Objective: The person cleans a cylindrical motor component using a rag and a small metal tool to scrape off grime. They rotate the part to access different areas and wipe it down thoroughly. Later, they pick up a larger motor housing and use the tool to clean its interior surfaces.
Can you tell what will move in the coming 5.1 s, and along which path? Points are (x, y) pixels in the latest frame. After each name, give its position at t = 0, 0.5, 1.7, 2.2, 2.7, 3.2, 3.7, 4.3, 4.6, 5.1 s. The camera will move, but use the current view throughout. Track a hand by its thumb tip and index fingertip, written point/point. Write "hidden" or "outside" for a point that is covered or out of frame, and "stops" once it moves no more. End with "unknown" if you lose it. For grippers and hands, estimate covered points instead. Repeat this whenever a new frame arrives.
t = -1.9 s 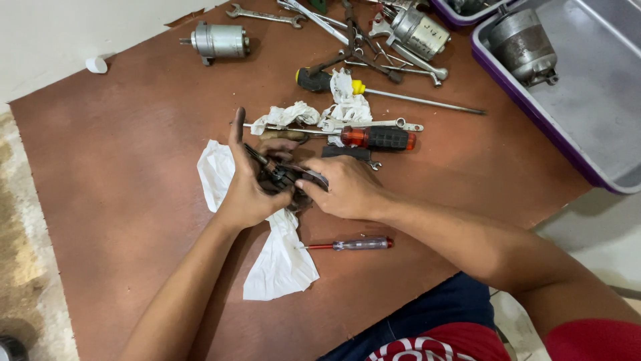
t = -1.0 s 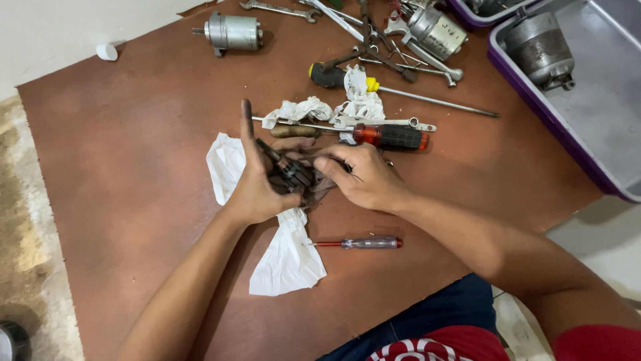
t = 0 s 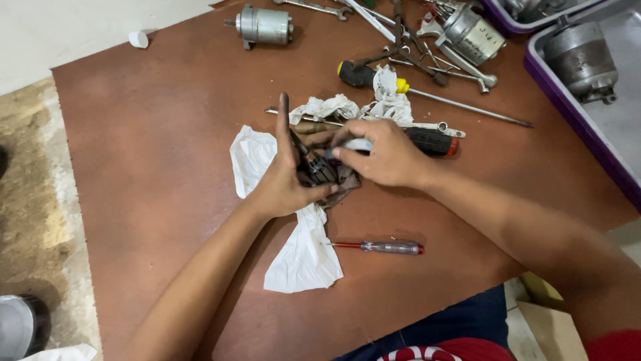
dark motor armature with shaft: (317, 168) (319, 170) (328, 168) (328, 165) (325, 161) (327, 164) (331, 169) stops
left hand: (332, 186)/(276, 97) (334, 185)/(274, 102) (354, 185)/(288, 114) (345, 182)/(329, 137) (347, 175)/(327, 139) (351, 180)/(323, 131) (347, 186)/(317, 121) (350, 185)/(317, 123) (351, 183)/(320, 126) (348, 184)/(323, 128)
right hand: (341, 150)/(333, 147) (318, 157)/(319, 147) (335, 154)/(332, 133) (333, 152)/(331, 129) (336, 148)/(336, 138) (331, 153)/(327, 139) (327, 159)/(333, 149) (325, 161)/(335, 152) (322, 160)/(332, 152) (329, 166)/(330, 155)

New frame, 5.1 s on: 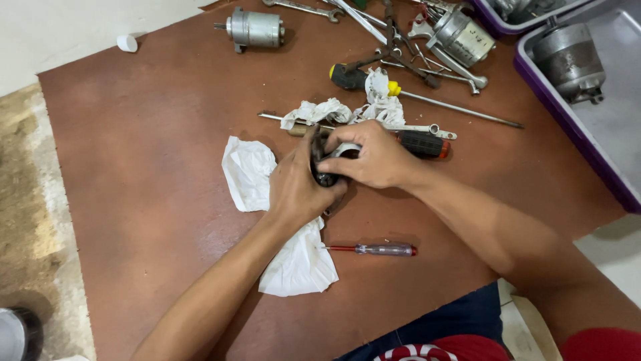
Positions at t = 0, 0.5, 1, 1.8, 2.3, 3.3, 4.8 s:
dark motor armature with shaft: (324, 174) (318, 174) (316, 177) (313, 182) (312, 183) (306, 174) (317, 194)
grey-blue sandpaper strip: (346, 147) (347, 147) (339, 152) (341, 154) (342, 153) (349, 141) (345, 171)
left hand: (342, 185)/(316, 130) (339, 190)/(322, 156) (337, 194)/(323, 157) (343, 205)/(324, 161) (328, 201)/(325, 162) (320, 188)/(295, 108) (331, 206)/(318, 146)
right hand: (323, 169)/(324, 157) (326, 163)/(320, 155) (317, 172)/(313, 157) (313, 175)/(317, 169) (316, 172)/(318, 169) (324, 153)/(316, 136) (326, 174)/(323, 171)

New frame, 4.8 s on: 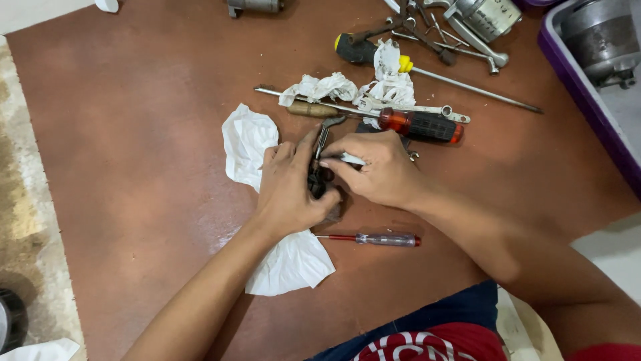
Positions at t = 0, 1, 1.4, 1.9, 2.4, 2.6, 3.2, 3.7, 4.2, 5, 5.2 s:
dark motor armature with shaft: (317, 180) (317, 185) (315, 184) (303, 192) (292, 193) (288, 197) (297, 199) (301, 202) (302, 202) stops
grey-blue sandpaper strip: (350, 158) (351, 165) (344, 170) (336, 177) (333, 175) (324, 184) (337, 176) (325, 183) (319, 185) hidden hidden
left hand: (332, 194)/(319, 128) (333, 207)/(326, 126) (321, 205)/(317, 129) (303, 219)/(306, 151) (260, 146)/(263, 126) (272, 168)/(267, 137) (302, 218)/(307, 173) (303, 224)/(299, 152) (305, 221)/(305, 169) (304, 229)/(313, 172) (307, 229)/(314, 174)
right hand: (329, 160)/(325, 157) (340, 179)/(334, 163) (340, 144)/(337, 142) (350, 163)/(336, 163) (358, 164)/(321, 162) (344, 171)/(316, 173) (344, 173)/(328, 168) (335, 185)/(317, 177) (331, 194)/(321, 191) (346, 196)/(332, 202) (345, 195)/(332, 198)

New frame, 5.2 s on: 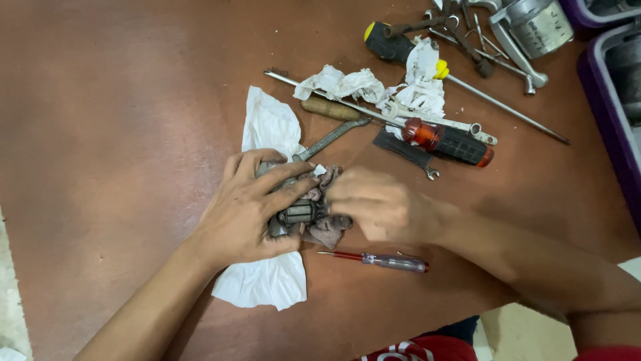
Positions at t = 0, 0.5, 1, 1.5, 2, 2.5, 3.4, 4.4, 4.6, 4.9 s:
left hand: (299, 240)/(314, 178) (297, 243)/(313, 180) (302, 246)/(311, 183) (298, 244)/(311, 180) (301, 248)/(312, 185) (294, 249)/(316, 173) (313, 233)/(316, 173) (310, 245)/(319, 180) stops
right hand: (349, 209)/(335, 213) (349, 218)/(334, 216) (351, 212)/(334, 212) (341, 220)/(333, 221) (344, 199)/(332, 202) (343, 213)/(339, 212) (344, 210)/(331, 214) (338, 214)/(327, 213) (336, 214)/(327, 216) (340, 218)/(328, 220)

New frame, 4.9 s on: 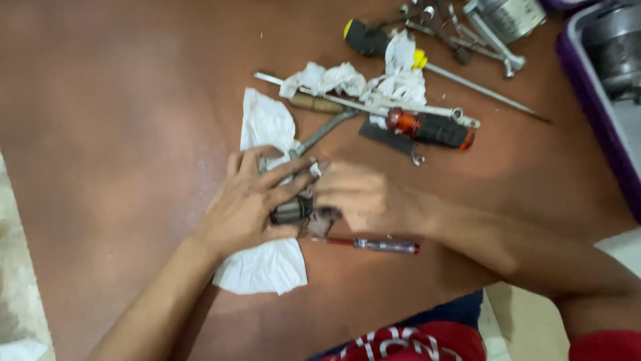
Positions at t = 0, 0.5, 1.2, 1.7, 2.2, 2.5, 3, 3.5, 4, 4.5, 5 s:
left hand: (304, 234)/(316, 171) (303, 239)/(316, 174) (300, 237)/(314, 173) (300, 239)/(316, 174) (297, 242)/(314, 177) (304, 241)/(314, 175) (310, 240)/(302, 146) (302, 234)/(317, 177) (305, 232)/(297, 189) (302, 224)/(300, 193) (315, 240)/(304, 189)
right hand: (331, 205)/(319, 207) (326, 202)/(317, 206) (335, 208)/(318, 214) (332, 207)/(318, 212) (336, 203)/(324, 207) (331, 214)/(319, 218) (339, 198)/(327, 200) (337, 207)/(327, 209) (339, 200)/(334, 199) (332, 203)/(323, 206) (328, 206)/(319, 209)

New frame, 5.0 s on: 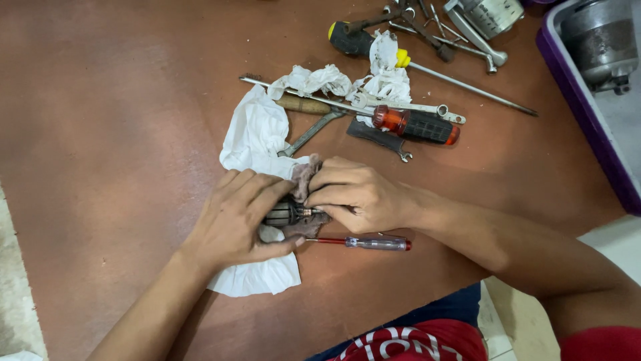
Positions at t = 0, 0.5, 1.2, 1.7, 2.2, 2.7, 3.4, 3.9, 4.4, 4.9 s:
dark motor armature with shaft: (283, 213) (287, 217) (281, 212) (282, 210) (282, 210) (284, 213) (280, 212) (290, 201) stops
left hand: (304, 237)/(291, 187) (297, 218)/(297, 197) (296, 224)/(291, 194) (297, 225)/(292, 197) (295, 227)/(294, 198) (294, 230)/(295, 200) (296, 228)/(292, 201) (306, 205)/(280, 187) stops
right hand: (314, 202)/(306, 205) (314, 199)/(308, 199) (313, 201)/(307, 201) (326, 191)/(295, 206) (319, 189)/(297, 198) (316, 197)/(297, 203) (313, 204)/(301, 211) (320, 186)/(315, 183) (324, 203)/(304, 182) (330, 212)/(307, 186)

